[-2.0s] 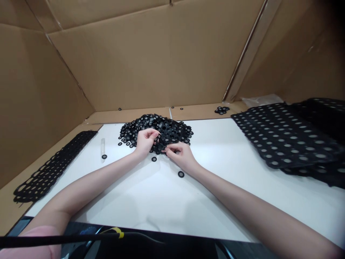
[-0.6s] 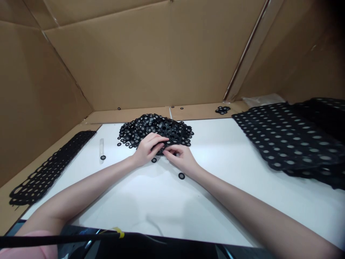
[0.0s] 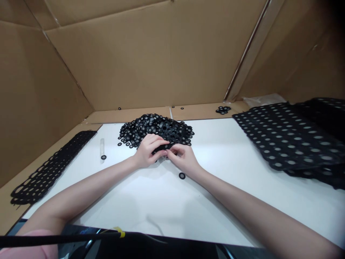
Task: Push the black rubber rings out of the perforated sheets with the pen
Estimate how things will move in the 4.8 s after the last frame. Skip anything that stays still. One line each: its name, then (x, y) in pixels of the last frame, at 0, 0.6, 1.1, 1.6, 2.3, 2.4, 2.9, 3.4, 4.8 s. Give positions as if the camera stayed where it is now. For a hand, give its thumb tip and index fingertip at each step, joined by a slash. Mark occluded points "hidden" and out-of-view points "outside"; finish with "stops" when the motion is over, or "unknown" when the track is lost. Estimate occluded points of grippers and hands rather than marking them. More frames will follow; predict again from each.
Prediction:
black perforated rubber sheet with open holes: (166, 144) (165, 144) (166, 144) (166, 144) (164, 146) (164, 146) (163, 146) (162, 147) (162, 150)
left hand: (166, 151)/(169, 144) (162, 146)/(166, 149) (165, 144)/(169, 142) (164, 146)/(169, 143) (164, 142)/(164, 147) (164, 143)/(165, 146) (158, 140)/(160, 145) (161, 140)/(159, 146) (162, 139)/(159, 149)

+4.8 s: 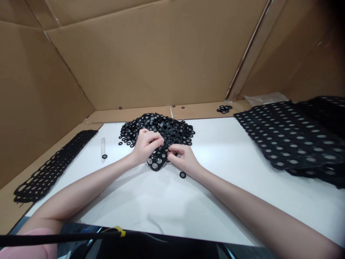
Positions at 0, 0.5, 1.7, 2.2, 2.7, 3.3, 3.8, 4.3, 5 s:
black rubber ring: hidden hidden hidden hidden hidden hidden (164, 136) (173, 149) (174, 157)
left hand: (162, 138)/(159, 148) (164, 139)/(161, 147) (163, 135)/(158, 142) (162, 134)/(158, 142) (162, 133)/(158, 141) (157, 126)/(154, 134) (165, 129)/(159, 144) (172, 140)/(168, 155) (172, 148)/(164, 163)

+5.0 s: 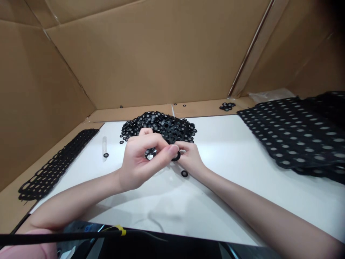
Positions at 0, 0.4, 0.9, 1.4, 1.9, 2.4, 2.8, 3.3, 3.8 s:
black perforated rubber sheet with open holes: (165, 147) (168, 156) (165, 156) stops
left hand: (174, 146)/(166, 162) (170, 145)/(159, 160) (166, 144)/(156, 160) (168, 147)/(160, 163) (170, 149)/(166, 163) (170, 146)/(164, 161) (169, 143)/(161, 161) (171, 147)/(165, 162) (172, 147)/(168, 162)
right hand: (169, 150)/(178, 157) (176, 142)/(180, 153) (171, 155)/(174, 156) (175, 154)/(173, 161) (183, 151)/(179, 162) (184, 152)/(181, 162) (179, 154)/(177, 157) (181, 151)/(177, 160) (188, 153)/(182, 163)

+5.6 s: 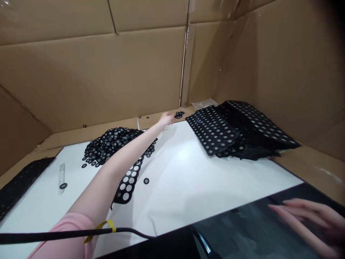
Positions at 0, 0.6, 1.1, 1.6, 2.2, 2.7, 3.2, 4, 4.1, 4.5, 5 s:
black perforated rubber sheet with open holes: (133, 170) (133, 170) (133, 170) (133, 170) (133, 170) (130, 171) (126, 165) (127, 166) (127, 166) (129, 168) (127, 171)
black rubber ring: (174, 117) hidden hidden (186, 119) hidden hidden hidden hidden hidden hidden hidden
left hand: (175, 116)/(176, 116) (147, 153)/(152, 147) (121, 159)/(129, 153) (119, 159)/(127, 156) (117, 161)/(118, 166) (119, 179)/(115, 177) (116, 160)/(114, 160) (117, 162)/(114, 158) (116, 164)/(114, 159) (127, 181)/(131, 173) (115, 167)/(119, 171)

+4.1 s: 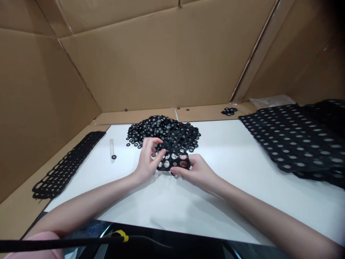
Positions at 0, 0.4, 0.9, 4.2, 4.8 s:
black perforated rubber sheet with open holes: (174, 155) (176, 157) (175, 159) (73, 161) (71, 162)
black rubber ring: hidden hidden hidden (184, 167) (180, 150)
black rubber ring: (114, 157) (114, 157) (114, 157) (114, 157) (122, 155)
left hand: (163, 150)/(162, 144) (174, 170)/(179, 162) (164, 152)/(166, 158) (36, 183)/(51, 180) (119, 155)/(125, 154)
right hand: (170, 168)/(177, 175) (172, 172)/(178, 176) (170, 177)/(181, 179) (184, 168)/(184, 168) (184, 152)/(179, 151)

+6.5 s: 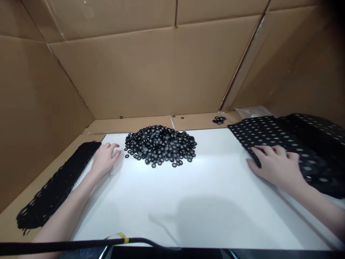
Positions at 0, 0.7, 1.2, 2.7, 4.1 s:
black perforated rubber sheet full of rings: (259, 142) (277, 141) hidden (152, 188) (152, 188)
white translucent pen: (112, 160) (102, 166) (119, 165) (162, 164) (166, 168)
left hand: (120, 150)/(120, 147) (109, 156)/(112, 154) (117, 157)/(118, 152) (174, 157)/(176, 176) (179, 165)/(172, 178)
right hand: (249, 156)/(253, 150) (290, 125)/(294, 127) unknown

